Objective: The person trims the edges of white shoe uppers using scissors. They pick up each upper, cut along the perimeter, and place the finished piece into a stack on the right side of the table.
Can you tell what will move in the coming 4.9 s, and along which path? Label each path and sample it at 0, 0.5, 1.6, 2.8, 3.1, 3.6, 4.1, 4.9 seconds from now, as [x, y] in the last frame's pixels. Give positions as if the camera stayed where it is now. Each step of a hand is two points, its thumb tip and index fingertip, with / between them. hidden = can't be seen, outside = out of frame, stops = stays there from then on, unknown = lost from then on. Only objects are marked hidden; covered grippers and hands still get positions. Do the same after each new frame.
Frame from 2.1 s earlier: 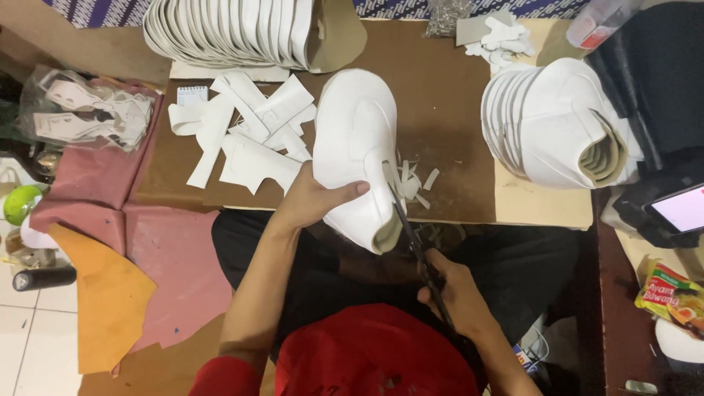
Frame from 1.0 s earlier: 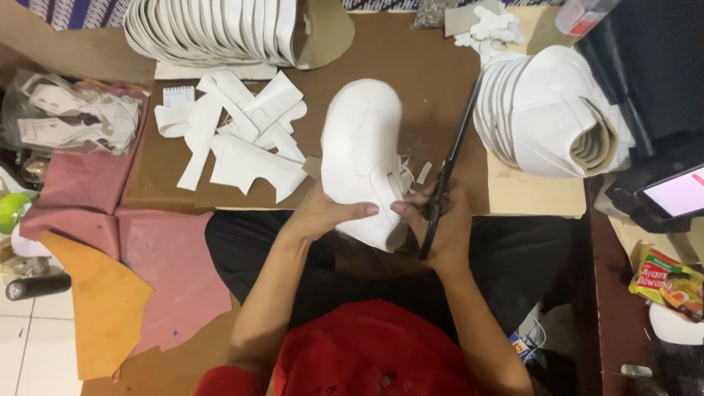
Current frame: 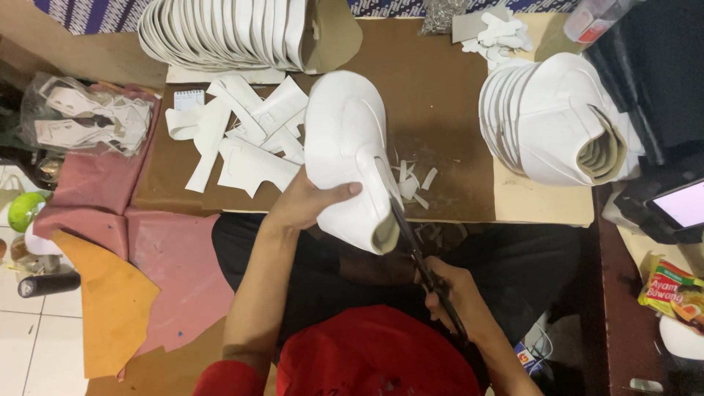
black scissors: [421, 264] [421, 260] [421, 279] [423, 279] [476, 236] [508, 188] [443, 172] [441, 175]
white shoe upper: [350, 157] [360, 159] [372, 170] [367, 176] [359, 159] [354, 167] [376, 203] [388, 191]
left hand: [359, 188]/[359, 150] [373, 196]/[373, 153] [377, 215]/[385, 175] [374, 209]/[384, 178] [369, 200]/[385, 167] [347, 203]/[357, 172] [373, 215]/[384, 203] [361, 201]/[381, 184]
right hand: [426, 299]/[417, 288] [440, 302]/[409, 285] [439, 315]/[412, 309] [432, 314]/[420, 315] [425, 251]/[432, 244] [437, 189]/[470, 194] [407, 179]/[429, 180] [403, 196]/[433, 185]

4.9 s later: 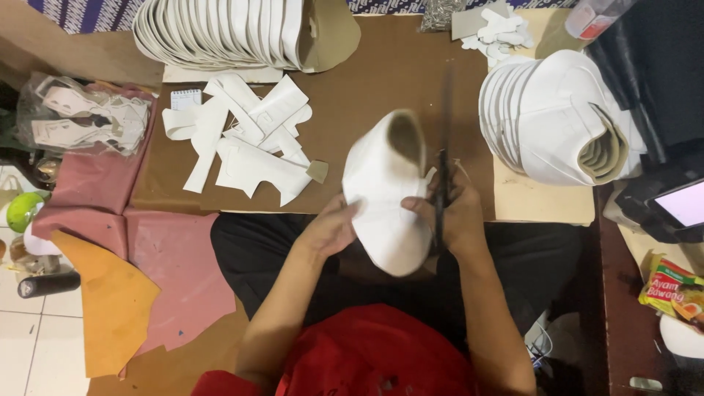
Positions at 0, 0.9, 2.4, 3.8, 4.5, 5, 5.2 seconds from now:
black scissors: [442, 176] [415, 244] [417, 246] [444, 166] stops
white shoe upper: [388, 192] [362, 204] [370, 211] [381, 209] [371, 190] [402, 208] [426, 193]
left hand: [361, 203]/[381, 185] [378, 199]/[368, 160] [391, 199]/[373, 170] [357, 205]/[362, 172] [307, 176]/[338, 162] [370, 190]/[378, 184] [389, 209]/[398, 194]
right hand: [403, 197]/[433, 185] [414, 287]/[400, 268] [419, 272]/[401, 277] [431, 182]/[409, 176] [464, 189]/[447, 193] [433, 209]/[425, 200] [450, 206]/[446, 187]

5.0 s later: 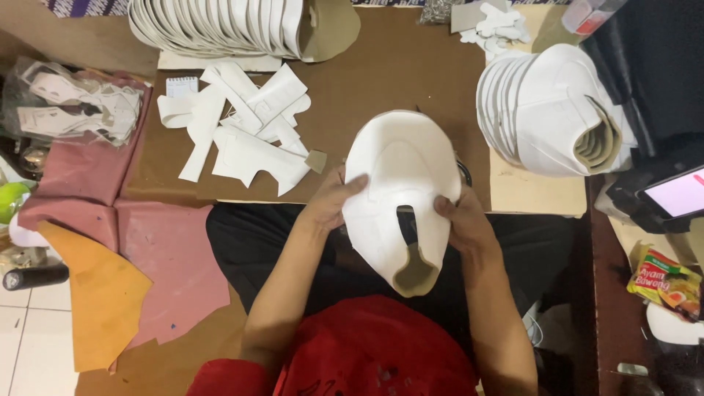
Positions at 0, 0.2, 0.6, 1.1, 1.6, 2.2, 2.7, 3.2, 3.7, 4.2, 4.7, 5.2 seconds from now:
black scissors: [464, 174] [464, 174] [464, 174] [464, 174] [464, 174] [464, 174] [464, 174] [464, 174] [464, 174] [464, 174] [445, 162] [432, 154]
white shoe upper: [401, 196] [425, 181] [524, 174] [568, 104] [561, 95] [562, 81] [555, 76] [560, 83] stops
white shoe upper: [328, 27] [328, 27] [328, 27] [328, 27] [328, 27] [328, 27] [316, 8] outside [418, 120] [366, 125] [396, 167] [363, 120]
left hand: [370, 177]/[378, 173] [389, 197]/[397, 182] [493, 162]/[497, 161] [556, 83]/[525, 68] [550, 106]/[502, 120] [438, 119]/[451, 119] [285, 20]/[288, 14] [328, 72]/[317, 53] [353, 167]/[330, 138] [390, 175]/[389, 162] [375, 138]/[360, 143] [345, 139]/[315, 136]
right hand: [432, 196]/[424, 188] [449, 193]/[445, 175] [602, 166]/[595, 150] [629, 85]/[613, 93] [652, 74]/[652, 71] [562, 101]/[596, 81] [549, 98]/[605, 79] [468, 143]/[493, 106] [423, 139]/[450, 106] [425, 187]/[400, 146] [406, 133]/[419, 129] [427, 185]/[447, 168]

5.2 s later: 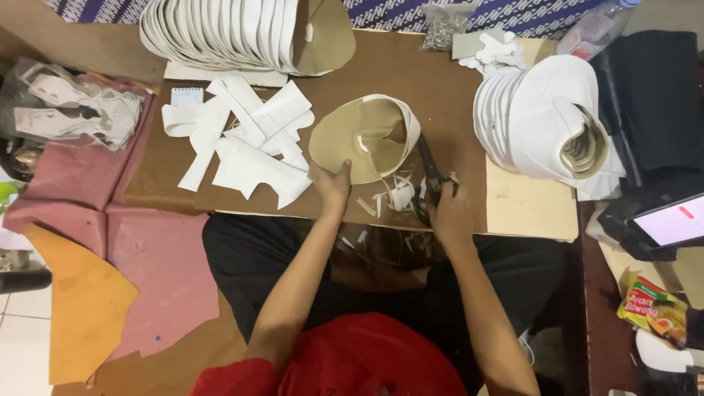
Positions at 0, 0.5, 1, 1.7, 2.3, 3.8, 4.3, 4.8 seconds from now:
black scissors: [431, 174] [450, 201] [407, 225] [412, 234] [442, 224] [426, 232] [419, 233] [418, 233]
white shoe upper: [365, 139] [362, 140] [363, 140] [362, 141] [355, 118] [373, 183] [374, 187] [377, 190]
left hand: [347, 156]/[317, 151] [369, 179]/[367, 165] [365, 172]/[370, 163] [385, 190]/[379, 169] [331, 111]/[334, 98] [396, 181]/[381, 155] [402, 183]/[382, 159] [404, 188]/[390, 168]
right hand: [425, 204]/[446, 189] [424, 197]/[436, 200] [406, 224]/[401, 248] [421, 232]/[404, 261] [444, 227]/[422, 240] [424, 250]/[411, 258] [429, 252]/[399, 265] [425, 253]/[397, 259]

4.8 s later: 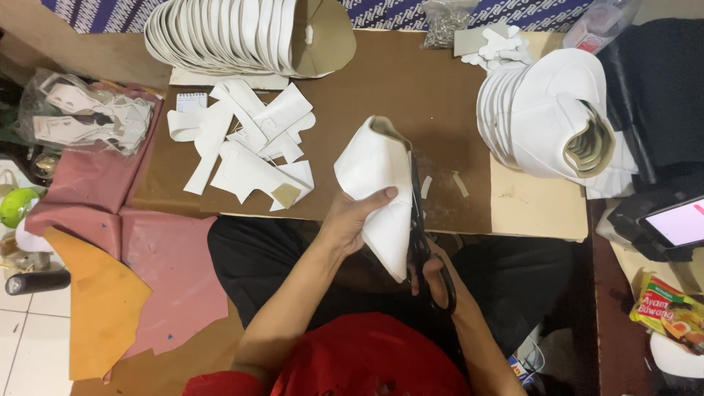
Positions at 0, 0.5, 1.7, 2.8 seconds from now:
black scissors: [419, 236] [421, 240] [481, 191] [423, 261]
white shoe upper: [377, 194] [380, 198] [418, 187] [360, 145]
left hand: [401, 193]/[389, 171] [402, 191]/[393, 172] [379, 184]/[346, 163] [367, 180]/[362, 145]
right hand: [425, 257]/[398, 263] [428, 259]/[406, 275] [420, 208]/[459, 167] [420, 280]/[409, 273]

